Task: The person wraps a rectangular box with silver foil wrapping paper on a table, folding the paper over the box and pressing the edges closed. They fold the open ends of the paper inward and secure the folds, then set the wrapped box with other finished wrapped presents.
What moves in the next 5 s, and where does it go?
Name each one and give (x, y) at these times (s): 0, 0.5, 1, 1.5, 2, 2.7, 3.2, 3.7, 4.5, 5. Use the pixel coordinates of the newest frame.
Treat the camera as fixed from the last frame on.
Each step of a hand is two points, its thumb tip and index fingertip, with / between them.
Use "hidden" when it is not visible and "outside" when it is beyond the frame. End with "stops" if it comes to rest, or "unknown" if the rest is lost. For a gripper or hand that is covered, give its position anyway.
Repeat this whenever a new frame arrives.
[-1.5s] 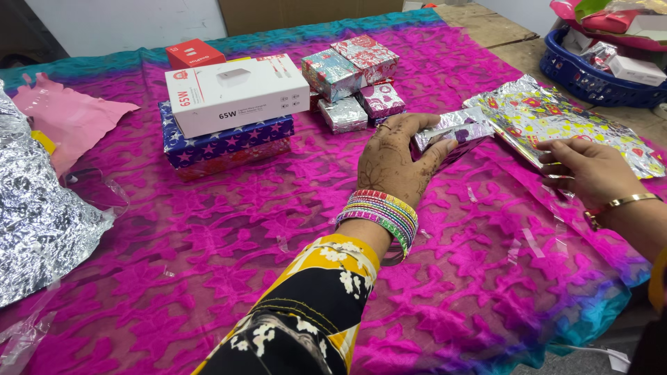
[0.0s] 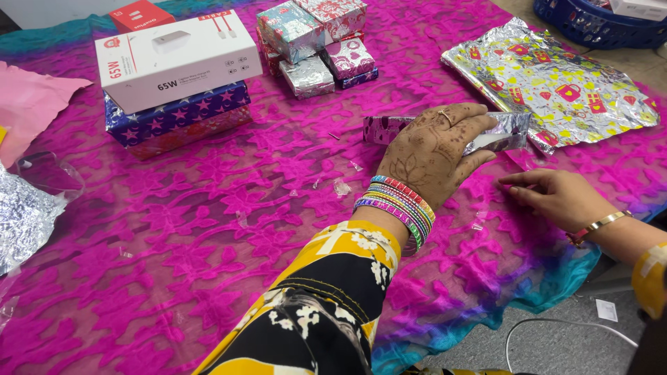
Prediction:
right hand: (515, 194)/(503, 183) (509, 200)/(506, 191) (509, 198)/(503, 192) (517, 199)/(511, 188) (508, 195)/(517, 184) (506, 213)/(501, 200) (515, 209)/(506, 185) (516, 202)/(510, 194) (508, 200)/(513, 194) (520, 200)/(520, 197)

